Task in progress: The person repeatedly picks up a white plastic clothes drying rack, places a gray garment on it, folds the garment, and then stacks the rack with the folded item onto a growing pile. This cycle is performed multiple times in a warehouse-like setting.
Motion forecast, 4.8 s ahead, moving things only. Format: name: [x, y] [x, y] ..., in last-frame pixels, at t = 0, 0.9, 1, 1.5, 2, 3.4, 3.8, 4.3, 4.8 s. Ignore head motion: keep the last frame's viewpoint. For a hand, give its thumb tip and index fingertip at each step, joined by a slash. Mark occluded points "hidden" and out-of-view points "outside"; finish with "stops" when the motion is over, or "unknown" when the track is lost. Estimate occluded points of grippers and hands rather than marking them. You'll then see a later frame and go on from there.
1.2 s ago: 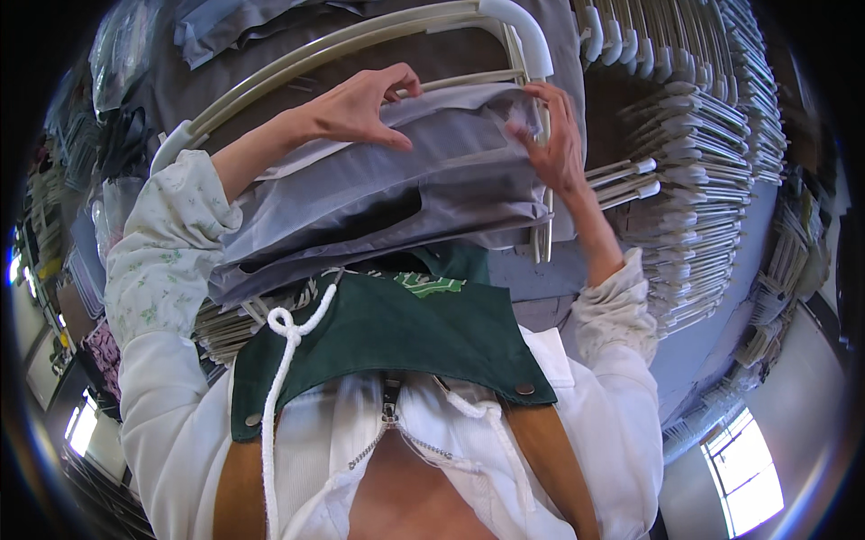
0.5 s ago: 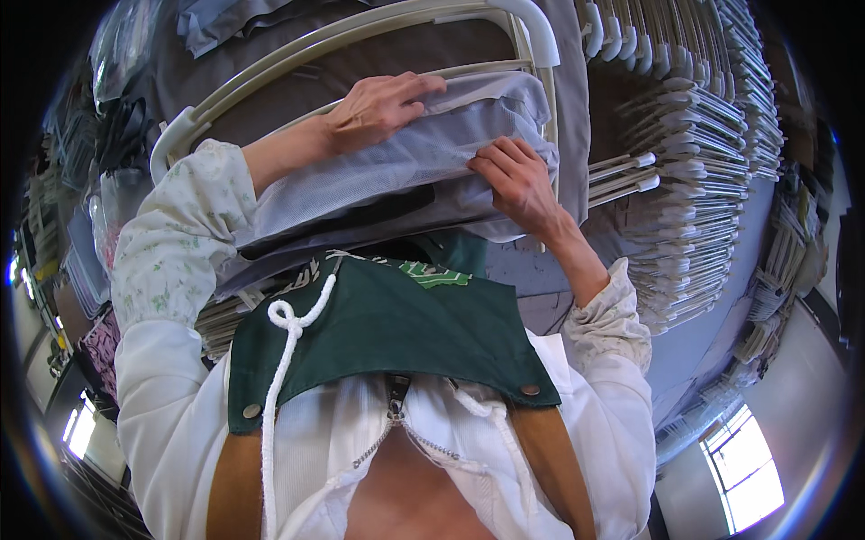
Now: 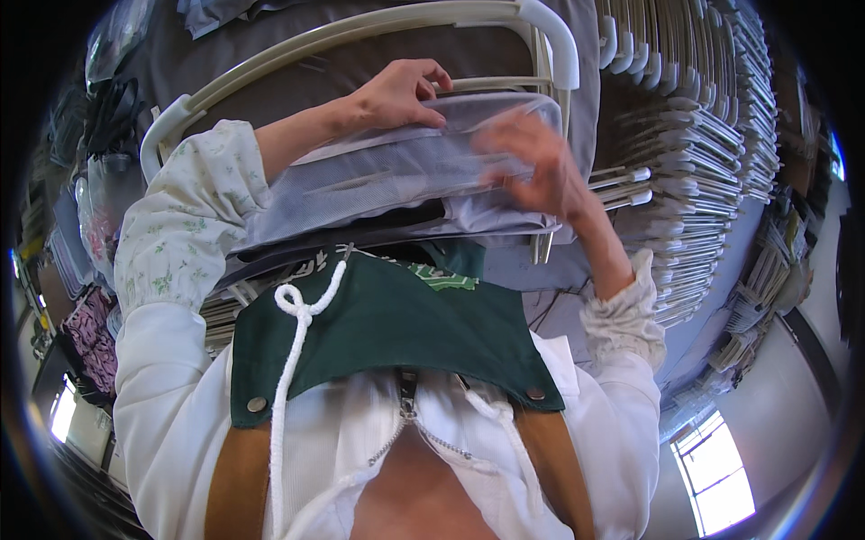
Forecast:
white tubular rack frame: [385, 94] [291, 132] [278, 139] [277, 141] [277, 145] [229, 172] [182, 219] [193, 212] [248, 170]
gray fabric cover: [399, 175] [308, 210] [295, 212] [294, 208] [288, 206] [257, 228] [220, 273] [220, 261] [275, 227]
left hand: [439, 123]/[443, 94] [226, 165]/[232, 175] [219, 164]/[222, 170] [211, 161]/[213, 157] [213, 181]/[218, 178] [216, 287]/[204, 264] [214, 305]/[213, 289] [210, 255]/[199, 249] [204, 229]/[201, 211]
right hand: [487, 161]/[482, 138] [261, 171]/[274, 147] [235, 184]/[240, 155] [216, 161]/[227, 154] [213, 154]/[224, 152] [227, 218]/[240, 196] [209, 247]/[206, 262] [212, 258]/[204, 257] [211, 228]/[212, 214]

